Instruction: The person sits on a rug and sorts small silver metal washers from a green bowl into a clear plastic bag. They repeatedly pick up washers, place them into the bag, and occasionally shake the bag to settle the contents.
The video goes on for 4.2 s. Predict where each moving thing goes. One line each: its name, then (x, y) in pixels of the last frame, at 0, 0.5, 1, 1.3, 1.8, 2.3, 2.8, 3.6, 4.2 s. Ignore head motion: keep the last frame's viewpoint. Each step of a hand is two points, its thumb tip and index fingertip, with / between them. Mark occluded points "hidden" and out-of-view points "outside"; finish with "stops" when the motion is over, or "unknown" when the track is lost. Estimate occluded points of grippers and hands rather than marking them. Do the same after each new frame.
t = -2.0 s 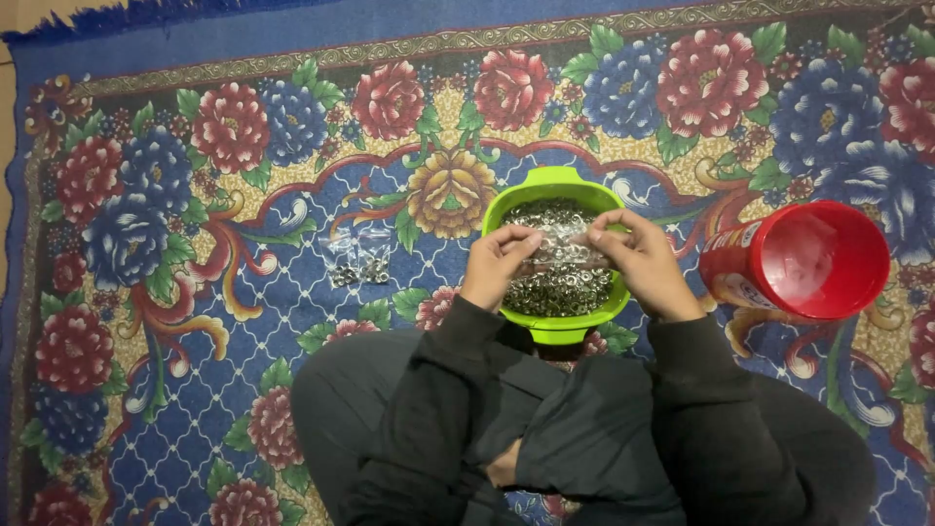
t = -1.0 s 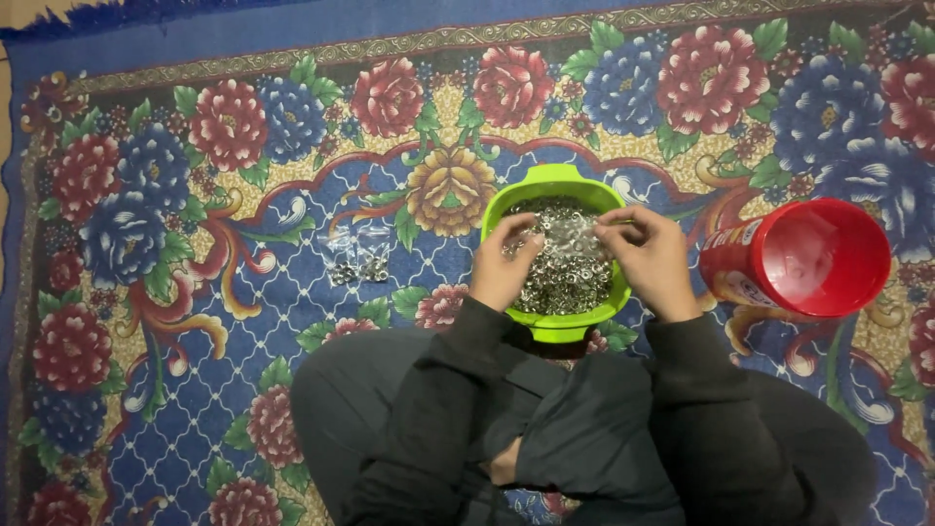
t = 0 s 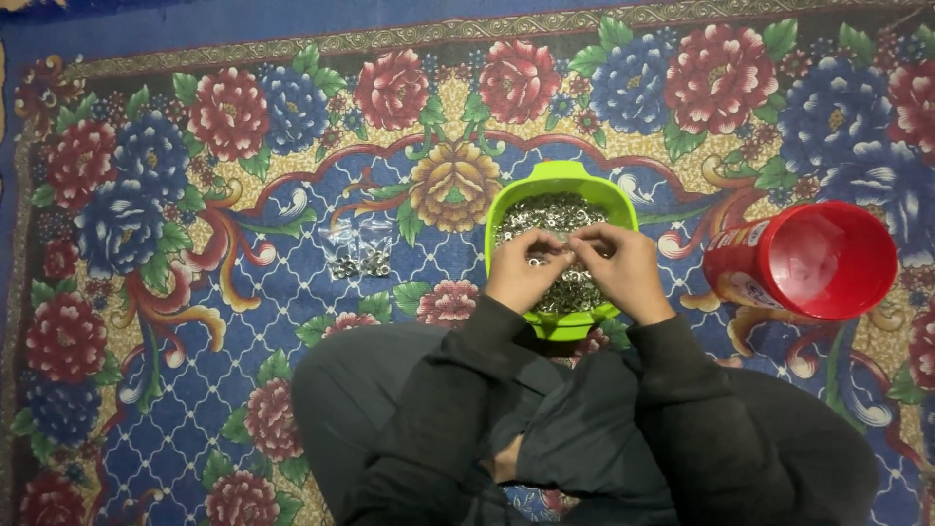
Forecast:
small clear plastic bag: (562, 253) (562, 254) (564, 255) (555, 251) (531, 244) (528, 243) (541, 249) (521, 243) (529, 246)
left hand: (568, 259)/(562, 249) (561, 253)/(558, 254) (562, 257)/(563, 251) (545, 250)/(541, 251) (528, 234)/(524, 239) (527, 232)/(524, 237) (534, 254)/(529, 258) (530, 231)/(526, 234) (539, 244)/(532, 245)
right hand: (576, 243)/(570, 235) (573, 249)/(567, 237) (579, 245)/(569, 236) (576, 252)/(570, 238) (556, 276)/(549, 259) (578, 264)/(576, 258) (576, 268)/(570, 248) (551, 284)/(544, 271) (556, 276)/(551, 271)

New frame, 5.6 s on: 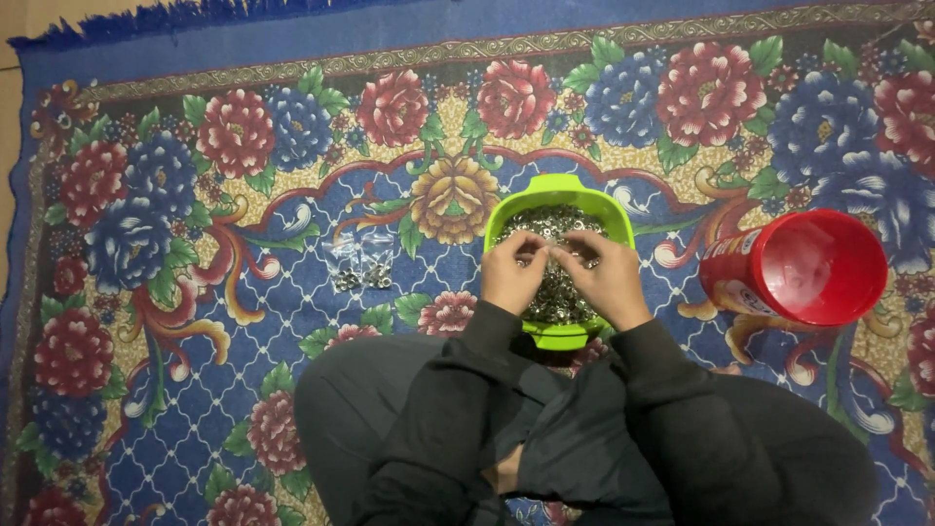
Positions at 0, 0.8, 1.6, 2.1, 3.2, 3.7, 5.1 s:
small clear plastic bag: (544, 257) (572, 245) (405, 216) (387, 252) (394, 263) stops
left hand: (546, 251)/(546, 248) (565, 259)/(569, 249) (403, 226)/(399, 222) (388, 258)/(386, 255) (474, 297)/(465, 301) (477, 282)/(467, 286) (531, 277)/(532, 275)
right hand: (558, 253)/(561, 240) (583, 237)/(584, 214) (586, 229)/(589, 212) (582, 235)/(581, 219) (763, 259)/(772, 259) (778, 252)/(795, 254) (569, 268)/(583, 264)

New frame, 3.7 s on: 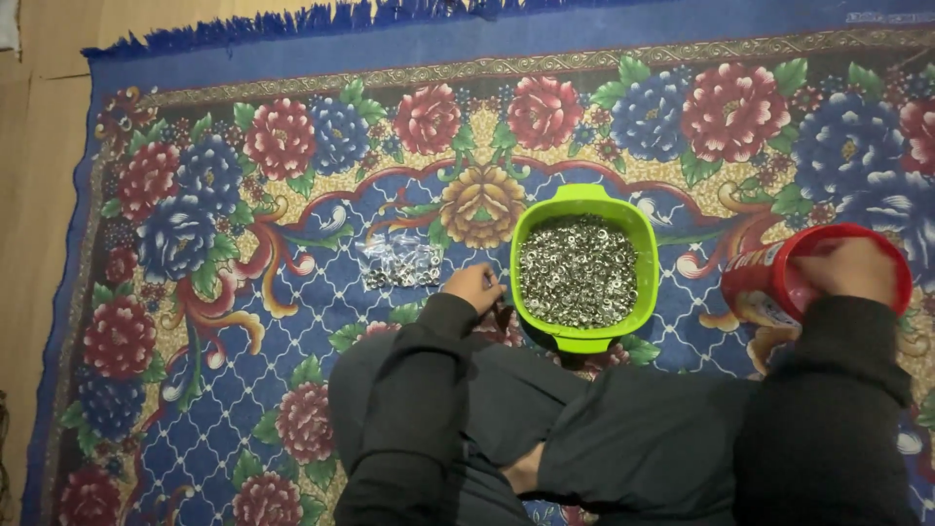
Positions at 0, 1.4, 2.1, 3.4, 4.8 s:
left hand: (503, 286)/(493, 289) (558, 281)/(558, 279) (571, 283)/(566, 280) (581, 287)/(569, 276) (575, 295)/(580, 283)
right hand: (803, 266)/(821, 268) (597, 272)/(610, 268) (565, 295)/(567, 280) (577, 296)/(570, 276) (587, 291)/(585, 284)

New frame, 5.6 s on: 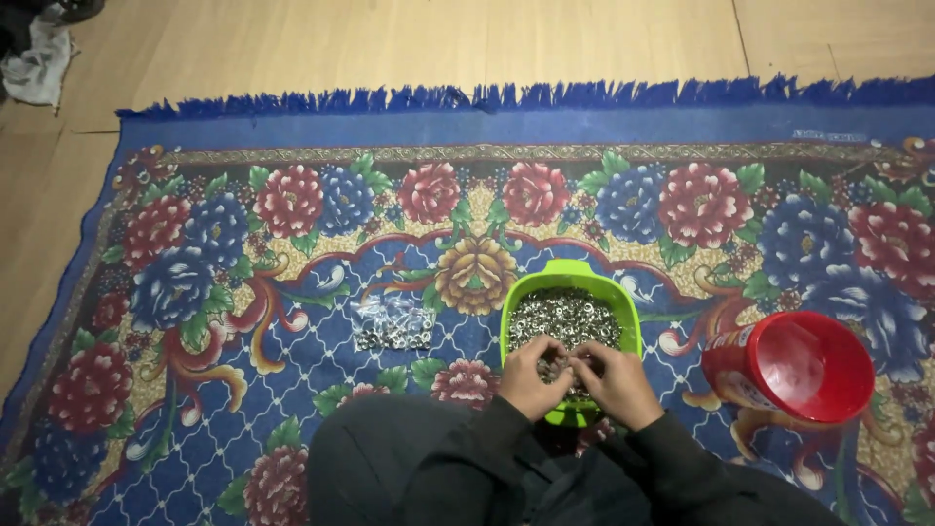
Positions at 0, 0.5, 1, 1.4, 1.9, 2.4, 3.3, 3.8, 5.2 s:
small clear plastic bag: (567, 364) (565, 365) (566, 368) (564, 369) (568, 371) (567, 373) (565, 371) (565, 371) (541, 349)
left hand: (567, 370)/(563, 359) (556, 361)/(568, 356) (560, 372)/(565, 366) (569, 374)/(575, 359) (582, 388)/(582, 354) (579, 390)/(581, 353) (578, 384)/(579, 355) (578, 382)/(575, 354) (565, 353)/(545, 332)
right hand: (569, 365)/(565, 359) (572, 366)/(567, 364) (573, 373)/(564, 362) (577, 368)/(570, 360) (584, 367)/(575, 361) (580, 363)/(576, 362) (580, 365)/(577, 362) (580, 364)/(577, 362) (581, 384)/(580, 366)

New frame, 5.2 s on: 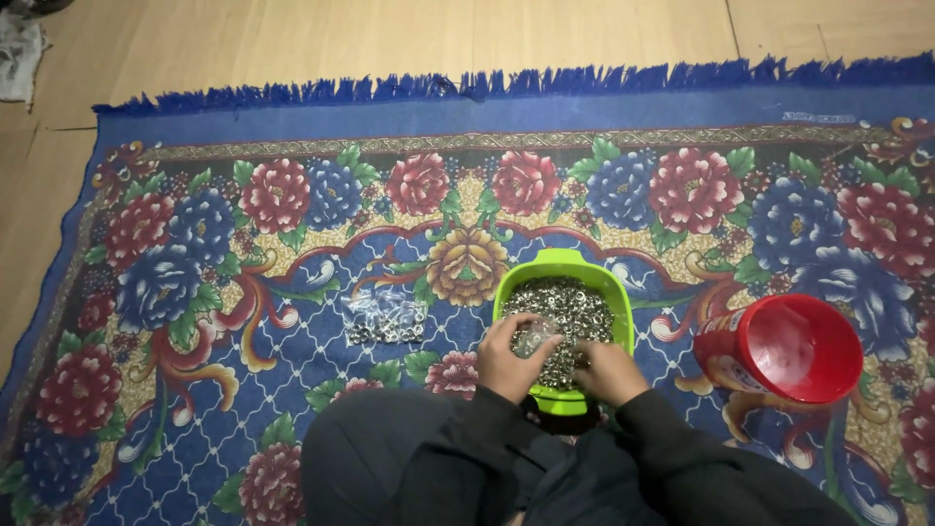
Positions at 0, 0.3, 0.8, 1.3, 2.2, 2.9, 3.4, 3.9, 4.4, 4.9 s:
small clear plastic bag: (533, 338) (541, 343) (545, 342) (545, 343) (548, 345) (550, 346) (548, 345) (538, 331) (575, 324) (603, 314)
left hand: (557, 340)/(537, 320) (564, 346)/(545, 323) (559, 355)/(544, 328) (560, 355)/(547, 327) (560, 358)/(549, 329) (566, 353)/(557, 326) (568, 353)/(554, 324) (556, 334)/(534, 317) (547, 317)/(549, 313) (540, 360)/(548, 323)
right hand: (575, 371)/(573, 353) (573, 377)/(572, 367) (571, 349)/(568, 342) (578, 334)/(575, 328) (589, 318)/(582, 315) (582, 333)/(580, 323) (573, 368)/(564, 352) (564, 371)/(559, 331) (572, 333)/(569, 321) (604, 311)/(590, 293)

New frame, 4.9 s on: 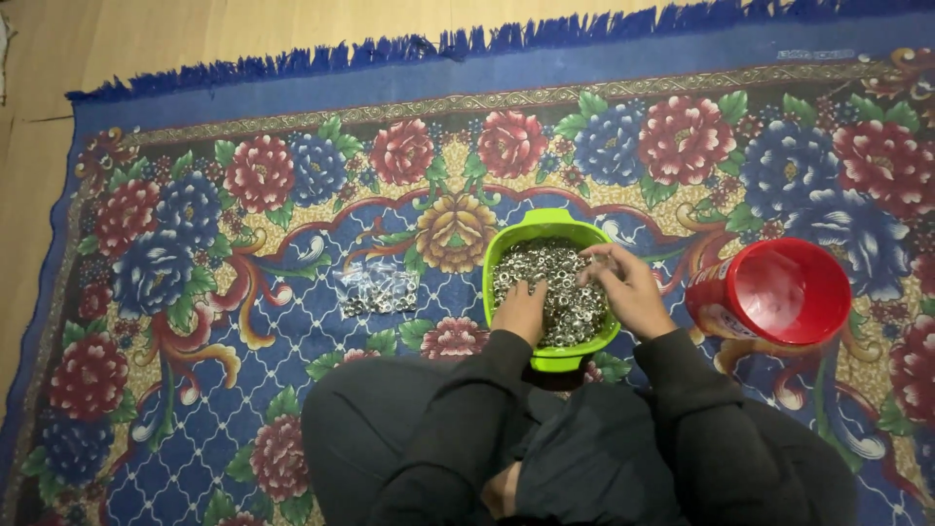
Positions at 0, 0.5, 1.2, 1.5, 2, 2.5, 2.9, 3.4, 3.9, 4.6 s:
small clear plastic bag: (592, 269) (620, 257) (617, 247) (623, 246) (587, 268) (566, 283) (571, 289) (565, 285) (556, 288) (609, 241)
left hand: (535, 320)/(542, 283) (557, 284)/(559, 278) (564, 278)/(568, 262) (569, 270)/(570, 261) (532, 262)/(531, 255) (546, 275)/(545, 270) (557, 283)/(556, 278) (549, 277)/(541, 268) (544, 279)/(544, 278) (544, 309)/(552, 285)
right hand: (593, 266)/(578, 249) (626, 239)/(605, 228) (614, 243)/(608, 224) (603, 254)/(610, 219) (570, 283)/(572, 247) (553, 293)/(550, 264) (548, 302)/(544, 270) (548, 307)/(548, 269) (545, 305)/(544, 263) (594, 254)/(606, 219)

